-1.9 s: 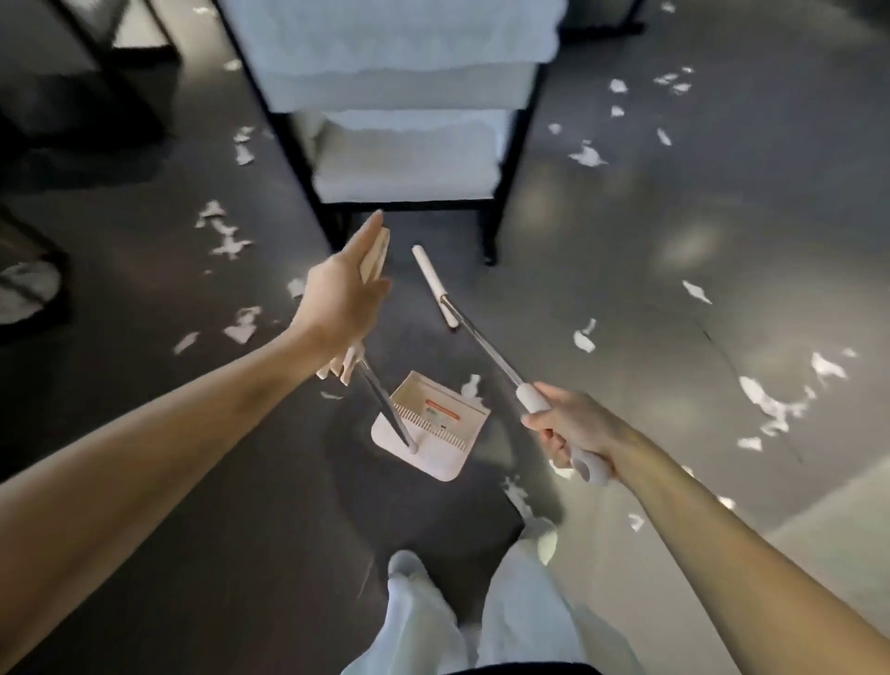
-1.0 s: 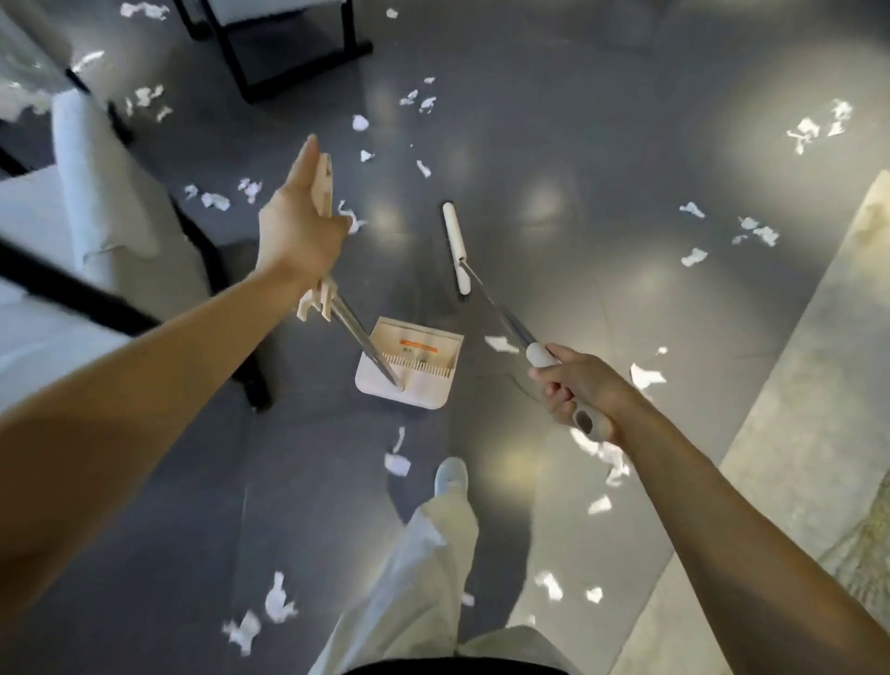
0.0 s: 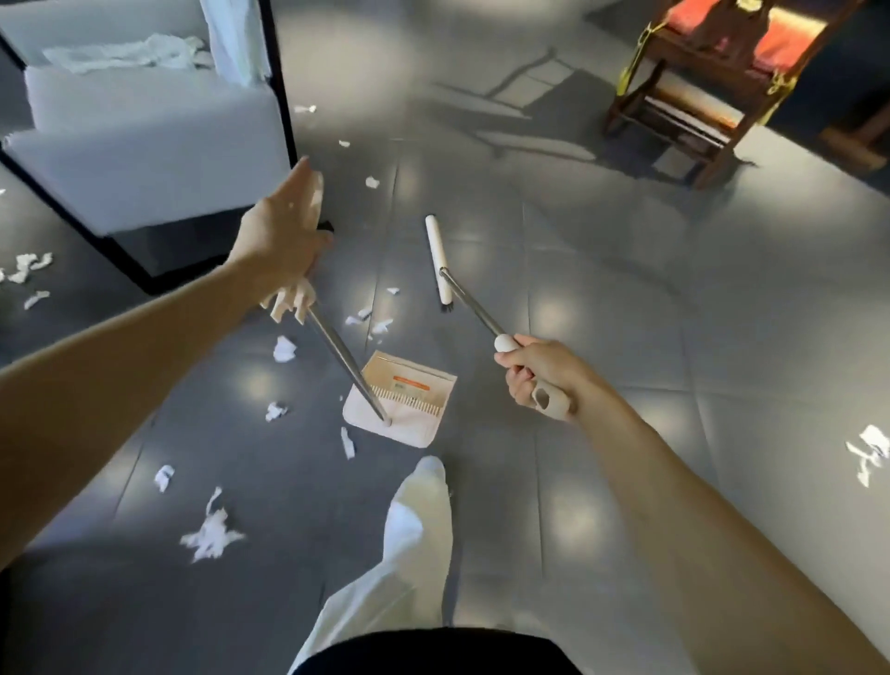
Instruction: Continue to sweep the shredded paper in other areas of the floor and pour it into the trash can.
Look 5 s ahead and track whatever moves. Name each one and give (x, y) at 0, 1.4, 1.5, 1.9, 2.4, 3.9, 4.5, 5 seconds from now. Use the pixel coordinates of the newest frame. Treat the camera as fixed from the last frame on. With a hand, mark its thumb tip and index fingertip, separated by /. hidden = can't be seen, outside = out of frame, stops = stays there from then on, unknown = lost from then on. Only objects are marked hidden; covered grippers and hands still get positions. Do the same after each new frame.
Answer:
beige long-handled dustpan: (395, 395) outside outside outside outside outside outside outside
broom with metal shaft and white grip: (480, 313) outside outside outside outside outside outside outside
left hand: (322, 233)/(312, 157) outside outside outside outside outside outside outside
right hand: (495, 362)/(497, 344) outside outside outside outside outside outside outside

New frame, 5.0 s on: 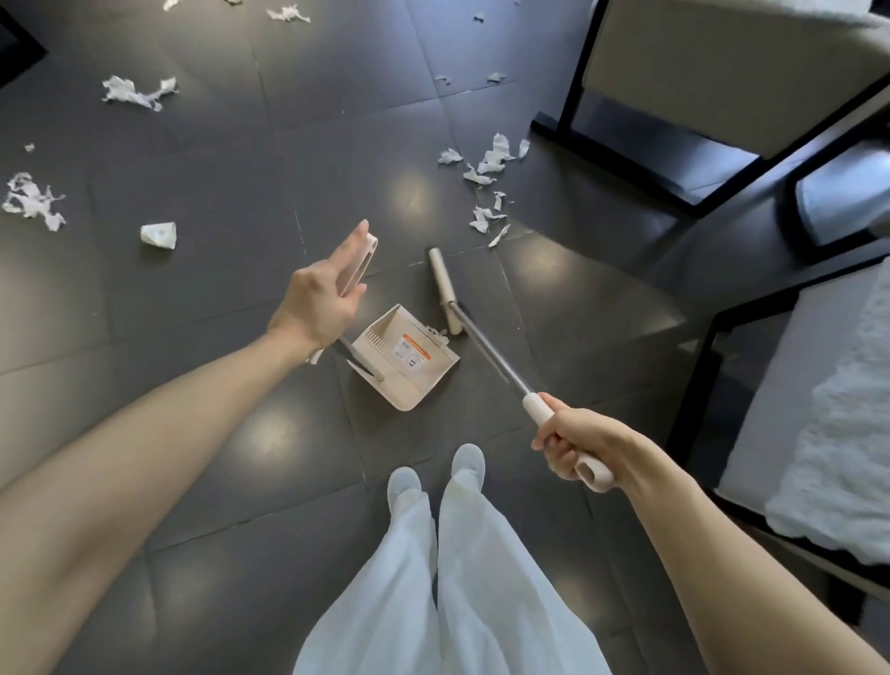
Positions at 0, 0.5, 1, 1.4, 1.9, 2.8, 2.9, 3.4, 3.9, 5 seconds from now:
beige long-handled dustpan: (399, 356) (422, 282) (503, 134) (520, 101) (490, 114) (456, 10) (454, 6) (400, 14) outside outside
broom with metal shaft and white grip: (498, 362) (534, 286) (606, 106) (597, 140) (575, 136) (558, 34) (542, 40) (474, 17) outside outside
cluster of torn white paper: (487, 178) (487, 178) (487, 178) (551, 30) (521, 21) outside outside hidden hidden hidden
left hand: (358, 285)/(354, 217) (385, 209)/(382, 139) (470, 81)/(474, 14) (486, 45)/outside (477, 25)/outside outside outside outside outside outside
right hand: (539, 446)/(521, 396) (577, 355)/(564, 307) (635, 164)/(616, 151) (638, 178)/(622, 172) (647, 185)/(616, 161) (598, 64)/(578, 73) (583, 71)/(565, 70) (527, 54)/(510, 42) (498, 20)/outside outside

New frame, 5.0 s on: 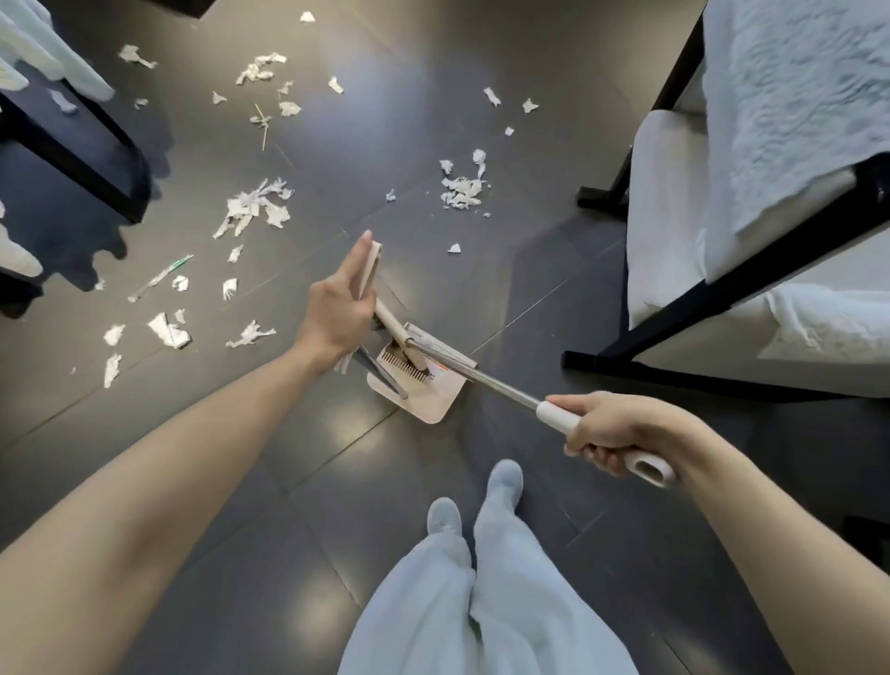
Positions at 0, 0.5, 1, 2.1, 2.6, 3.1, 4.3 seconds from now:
beige long-handled dustpan: (414, 377) (418, 214) (414, 186) (318, 46) (324, 39) (309, 44) (282, 32)
broom with metal shaft and white grip: (494, 383) (517, 182) (478, 159) (408, 69) (373, 32) (427, 70) (324, 40)
pile of white paper crumbs: (463, 188) (463, 188) (463, 188) (388, 39) outside hidden hidden
left hand: (368, 290)/(363, 233) (370, 151)/(360, 94) (338, 110)/(330, 53) outside outside outside outside
right hand: (570, 448)/(532, 402) (566, 232)/(544, 211) (524, 194)/(502, 188) (414, 101)/(414, 104) (381, 64)/(399, 57) (415, 113)/(423, 121) (346, 63)/(353, 62)

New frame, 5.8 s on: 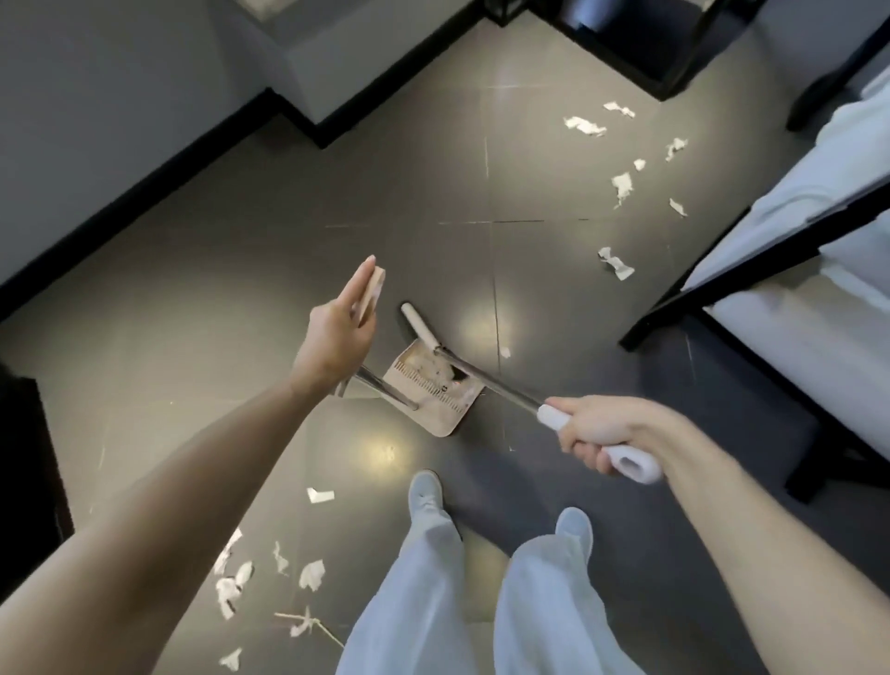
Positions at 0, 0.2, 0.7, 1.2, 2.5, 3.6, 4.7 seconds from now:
beige long-handled dustpan: (427, 388) (415, 387) (419, 443) (383, 454) (511, 292) (614, 76) outside
broom with metal shaft and white grip: (501, 388) (507, 388) (548, 437) (467, 528) (602, 317) (690, 123) (733, 19)
twisted white paper scrap: (616, 263) (616, 263) (616, 263) (616, 263) (616, 263) (627, 56) hidden
scattered white paper shreds: (626, 153) (626, 153) (626, 153) (626, 153) (626, 153) (626, 153) (617, 104)
left hand: (369, 307)/(367, 255) (362, 313)/(366, 262) (373, 356)/(392, 304) (365, 357)/(396, 315) (494, 204)/(527, 147) (623, 3)/outside outside
right hand: (568, 442)/(538, 407) (580, 454)/(554, 403) (578, 538)/(568, 484) (474, 663)/(500, 581) (574, 396)/(586, 369) (715, 178)/(714, 157) (772, 45)/(754, 48)

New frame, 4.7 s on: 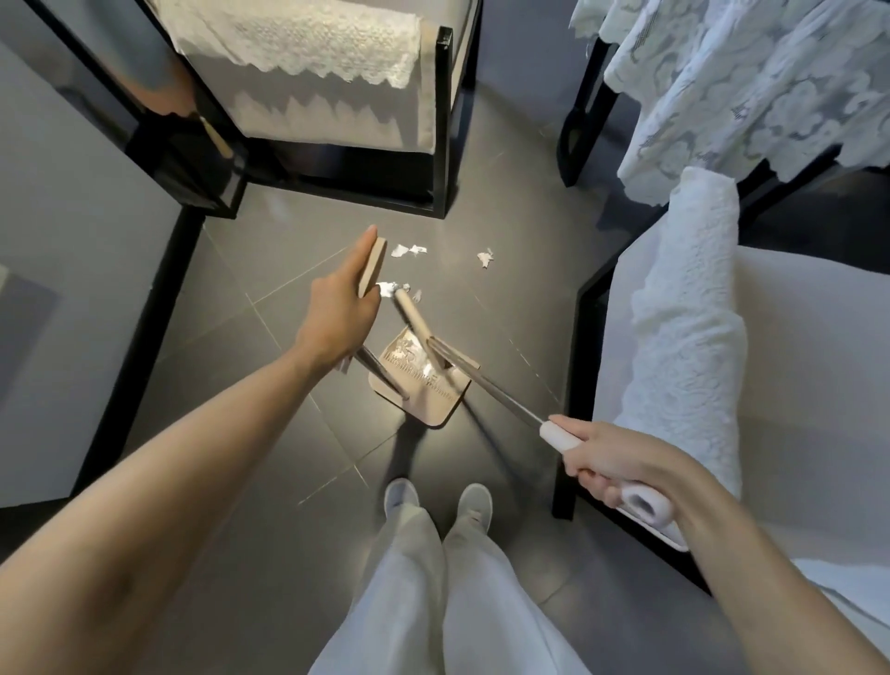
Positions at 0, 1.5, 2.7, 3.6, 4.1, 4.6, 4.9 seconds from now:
beige long-handled dustpan: (417, 380) (335, 260) (72, 326) (256, 233) (409, 147) (422, 106) (388, 115)
broom with metal shaft and white grip: (501, 392) (398, 254) (169, 307) (374, 224) (532, 100) (513, 126) (491, 155)
scattered white paper shreds: (410, 288) (335, 242) hidden hidden hidden hidden hidden
left hand: (377, 281)/(366, 220) (253, 192)/(226, 129) outside (200, 157)/(188, 88) (364, 84)/(367, 20) (385, 47)/outside (365, 59)/outside
right hand: (573, 466)/(544, 413) (457, 288)/(429, 278) (214, 333)/(213, 315) (400, 276)/(406, 248) (545, 138)/(558, 124) (532, 161)/(534, 147) (508, 190)/(515, 185)

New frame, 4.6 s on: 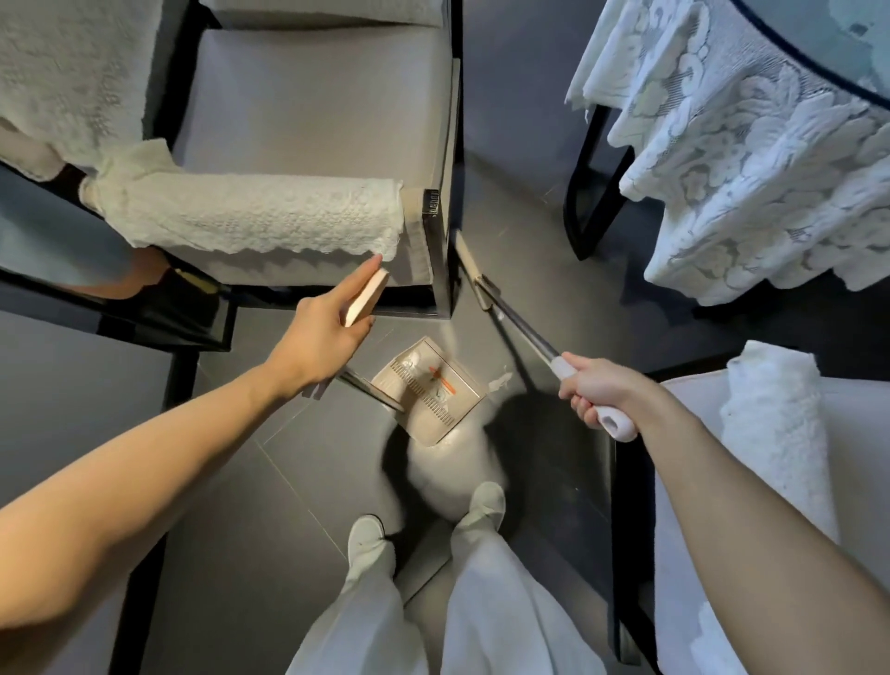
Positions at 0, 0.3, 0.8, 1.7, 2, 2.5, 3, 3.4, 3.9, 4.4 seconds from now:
beige long-handled dustpan: (423, 391) (382, 421) (317, 467) (319, 447) (296, 466) (360, 555) (394, 572) (359, 589) outside outside
broom with metal shaft and white grip: (531, 335) (514, 406) (491, 511) (374, 526) (334, 593) outside outside outside outside outside
left hand: (366, 314)/(378, 248) (343, 339)/(357, 279) (307, 376)/(330, 322) (329, 345)/(353, 292) (318, 383)/(353, 342) (411, 483)/(464, 465) (451, 485)/(509, 470) (432, 512)/(490, 500) outside outside
right hand: (564, 392)/(561, 352) (545, 477)/(548, 436) (522, 636)/(533, 558) (359, 613)/(382, 562) outside/(357, 641) outside outside outside outside outside

